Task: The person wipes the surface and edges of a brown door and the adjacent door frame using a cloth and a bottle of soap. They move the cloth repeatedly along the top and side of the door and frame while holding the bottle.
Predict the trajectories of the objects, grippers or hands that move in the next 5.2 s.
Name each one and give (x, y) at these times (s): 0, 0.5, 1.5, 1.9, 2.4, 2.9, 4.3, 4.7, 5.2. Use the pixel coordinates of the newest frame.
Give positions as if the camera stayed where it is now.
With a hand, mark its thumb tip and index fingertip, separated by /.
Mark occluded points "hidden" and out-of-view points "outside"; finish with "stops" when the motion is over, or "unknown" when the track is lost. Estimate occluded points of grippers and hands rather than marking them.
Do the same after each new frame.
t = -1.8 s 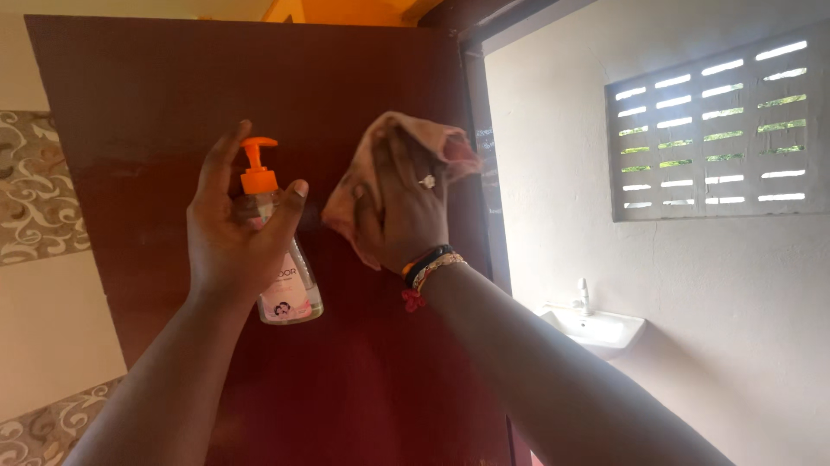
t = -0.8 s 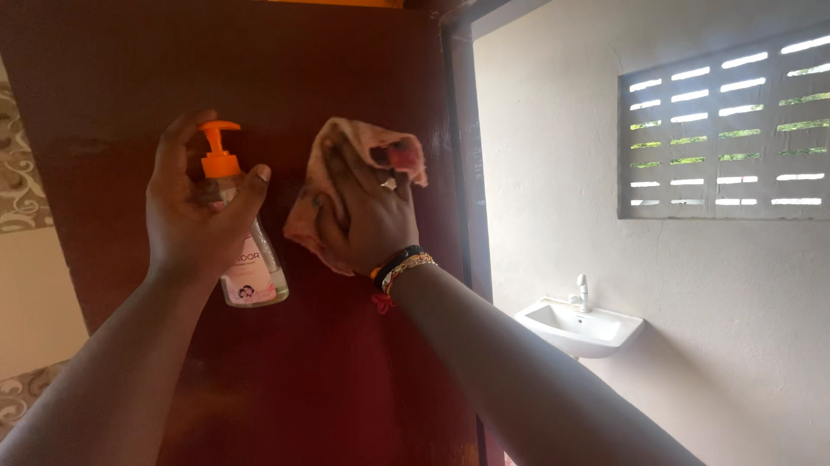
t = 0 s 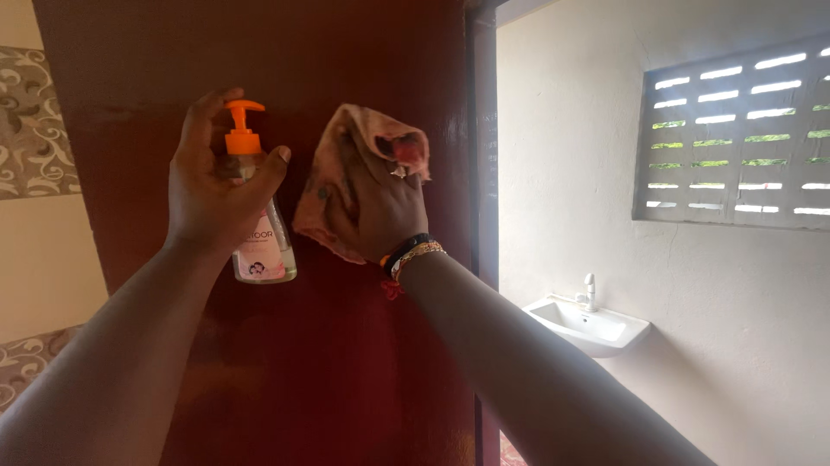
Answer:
clear soap bottle with orange pump: (258, 216) (261, 212) (259, 215) (258, 216) (251, 213) (253, 218) (220, 236) (216, 237) (246, 188)
pink cloth: (358, 171) (376, 163) (353, 201) (360, 201) (359, 208) (381, 204) (377, 129) (383, 98) (377, 93)
left hand: (283, 156)/(239, 95) (285, 153)/(246, 94) (280, 152)/(246, 93) (278, 156)/(244, 98) (261, 146)/(231, 92) (248, 158)/(230, 99) (214, 185)/(191, 121) (208, 171)/(180, 110) (245, 107)/(223, 51)
right hand: (331, 192)/(344, 128) (342, 184)/(365, 121) (327, 226)/(318, 173) (339, 210)/(343, 159) (323, 230)/(326, 174) (354, 205)/(380, 155) (354, 129)/(356, 80) (346, 142)/(362, 33) (331, 134)/(367, 22)

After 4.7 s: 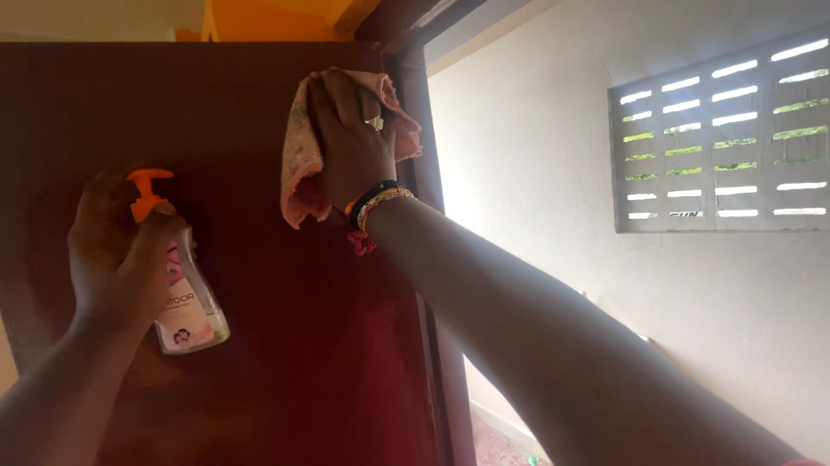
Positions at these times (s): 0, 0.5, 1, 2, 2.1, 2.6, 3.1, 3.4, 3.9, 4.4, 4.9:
clear soap bottle with orange pump: (178, 281) (207, 232) (226, 218) (222, 221) (215, 226) (203, 219) (164, 208) (179, 203) (184, 204) (175, 212) (189, 204)
pink cloth: (344, 138) (335, 135) (336, 127) (339, 128) (340, 131) (311, 111) (328, 114) (319, 114) (306, 113) (301, 118) (284, 102)
left hand: (168, 217)/(141, 161) (203, 155)/(182, 106) (213, 149)/(196, 96) (225, 158)/(194, 108) (217, 172)/(194, 124) (195, 149)/(156, 98) (151, 136)/(116, 95) (170, 131)/(128, 86) (168, 134)/(129, 85) (153, 144)/(114, 97) (172, 132)/(137, 90)
right hand: (311, 181)/(318, 81) (294, 174)/(321, 72) (296, 155)/(304, 86) (308, 194)/(321, 82) (304, 179)/(314, 74) (263, 160)/(278, 40) (278, 152)/(301, 46) (282, 141)/(271, 51) (284, 116)/(272, 61) (275, 122)/(269, 55) (238, 129)/(244, 32)

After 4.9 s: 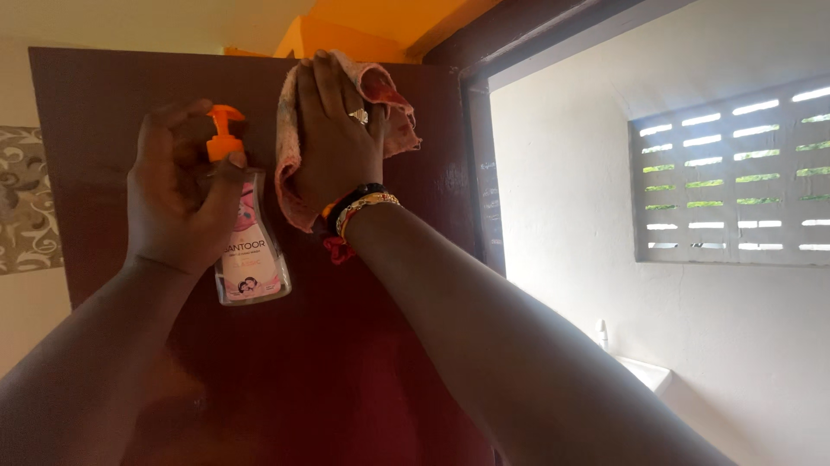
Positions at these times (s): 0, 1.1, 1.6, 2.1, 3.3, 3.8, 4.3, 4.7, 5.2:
clear soap bottle with orange pump: (243, 227) (235, 226) (196, 220) (202, 231) (171, 235) (161, 237) (152, 245) (151, 252) (145, 258)
pink cloth: (337, 127) (308, 125) (298, 124) (283, 113) (187, 81) (175, 71) (165, 74) (156, 84) (169, 106)
left hand: (233, 153)/(205, 111) (222, 152)/(188, 104) (162, 150)/(122, 97) (182, 155)/(132, 112) (131, 169)/(74, 128) (124, 171)/(62, 134) (117, 181)/(56, 144) (119, 193)/(60, 153) (115, 200)/(60, 164)
right hand: (289, 152)/(307, 58) (240, 159)/(268, 66) (249, 121)/(267, 65) (227, 109)/(238, 50) (125, 118)/(99, 47) (99, 77)/(88, 16) (116, 117)/(83, 49) (121, 128)/(75, 74) (124, 154)/(98, 85)

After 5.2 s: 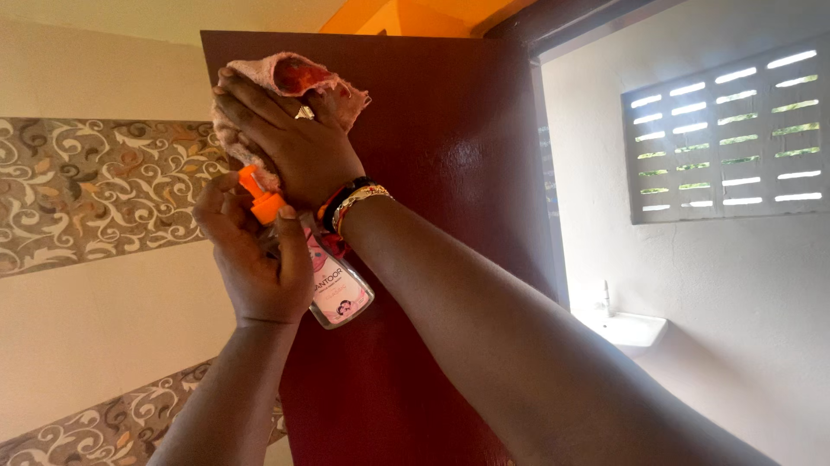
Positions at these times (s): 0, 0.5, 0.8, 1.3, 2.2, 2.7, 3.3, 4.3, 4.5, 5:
clear soap bottle with orange pump: (316, 263) (319, 272) (322, 276) (322, 282) (333, 310) (331, 346) (325, 414) outside outside outside
pink cloth: (285, 109) (293, 127) (296, 131) (301, 144) (316, 175) (317, 217) (316, 265) (308, 346) (316, 349) (315, 373)
left hand: (281, 210)/(238, 181) (287, 226)/(242, 196) (291, 232)/(247, 201) (293, 242)/(254, 204) (310, 270)/(276, 230) (311, 311)/(277, 274) (297, 363)/(265, 326) (255, 398)/(209, 367) (251, 414)/(208, 378) (249, 405)/(207, 373)
right hand: (247, 162)/(222, 94) (243, 171)/(223, 104) (250, 179)/(231, 115) (263, 183)/(246, 135) (283, 222)/(258, 167) (278, 259)/(261, 205) (276, 309)/(260, 265) (249, 369)/(250, 352) (268, 364)/(261, 353) (272, 380)/(261, 364)

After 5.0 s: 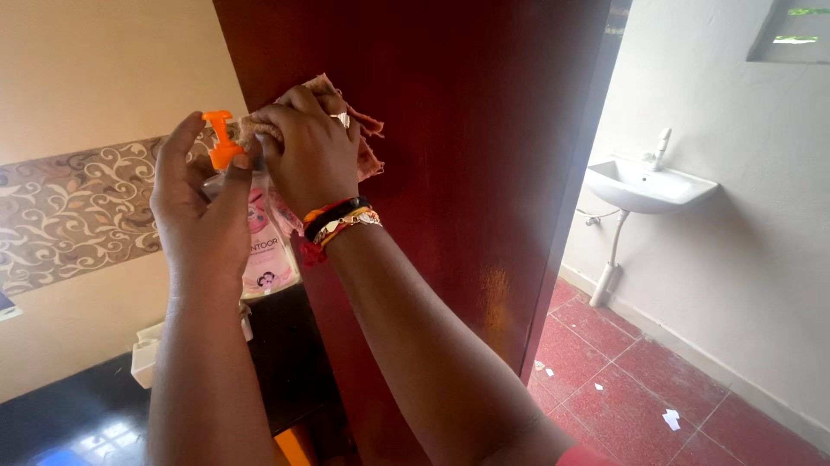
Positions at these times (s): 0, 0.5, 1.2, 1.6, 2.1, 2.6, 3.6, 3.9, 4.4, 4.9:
clear soap bottle with orange pump: (254, 223) (231, 226) (258, 241) (260, 241) (259, 251) (255, 257) (246, 255) (222, 260) (219, 274) (238, 268)
pink cloth: (311, 140) (307, 160) (334, 199) (342, 206) (331, 205) (324, 212) (307, 194) (292, 216) (290, 224) (309, 194)
left hand: (246, 155)/(202, 119) (225, 169)/(189, 123) (251, 183)/(208, 132) (249, 186)/(210, 133) (250, 192)/(209, 140) (248, 202)/(212, 152) (241, 207)/(204, 159) (215, 210)/(175, 159) (217, 225)/(190, 181) (237, 220)/(207, 176)
right hand: (269, 139)/(257, 122) (267, 155)/(265, 137) (306, 183)/(303, 173) (313, 198)/(308, 184) (296, 185)/(291, 177) (290, 194)/(281, 185) (273, 172)/(266, 162) (258, 193)/(252, 184) (266, 195)/(261, 186) (286, 167)/(282, 157)

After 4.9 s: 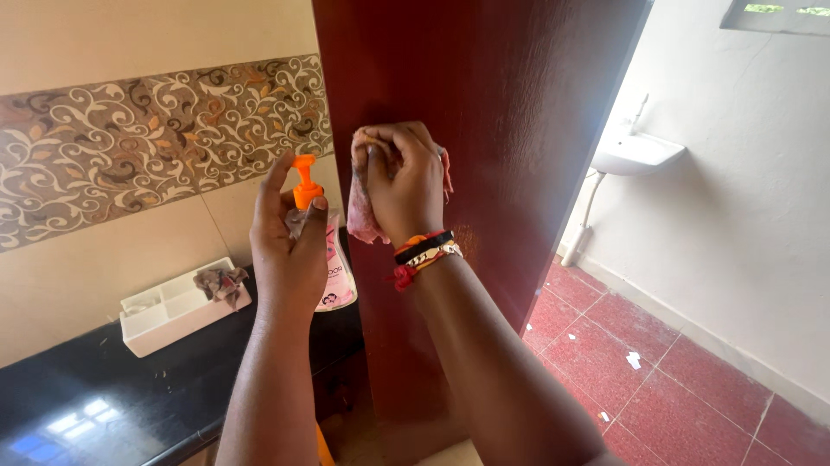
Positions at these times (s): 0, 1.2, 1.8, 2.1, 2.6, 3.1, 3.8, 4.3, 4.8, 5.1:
clear soap bottle with orange pump: (324, 251) (351, 241) (353, 231) (348, 232) (359, 232) (425, 223) (503, 213) (540, 216) (559, 224) (549, 226)
pink cloth: (396, 175) (414, 190) (418, 166) (410, 183) (416, 187) (485, 186) (559, 167) (577, 180) (596, 184) (605, 172)
left hand: (322, 203)/(290, 155) (345, 190)/(311, 138) (347, 182)/(316, 130) (341, 181)/(310, 129) (352, 183)/(328, 128) (418, 174)/(389, 123) (499, 165)/(478, 119) (532, 157)/(508, 112) (573, 164)/(551, 119) (562, 167)/(542, 130)
right hand: (373, 147)/(369, 136) (380, 169)/(375, 160) (388, 140)/(381, 125) (377, 162)/(374, 149) (392, 166)/(385, 155) (463, 158)/(456, 148) (552, 137)/(552, 119) (567, 154)/(566, 136) (586, 159)/(588, 139) (605, 144)/(609, 125)

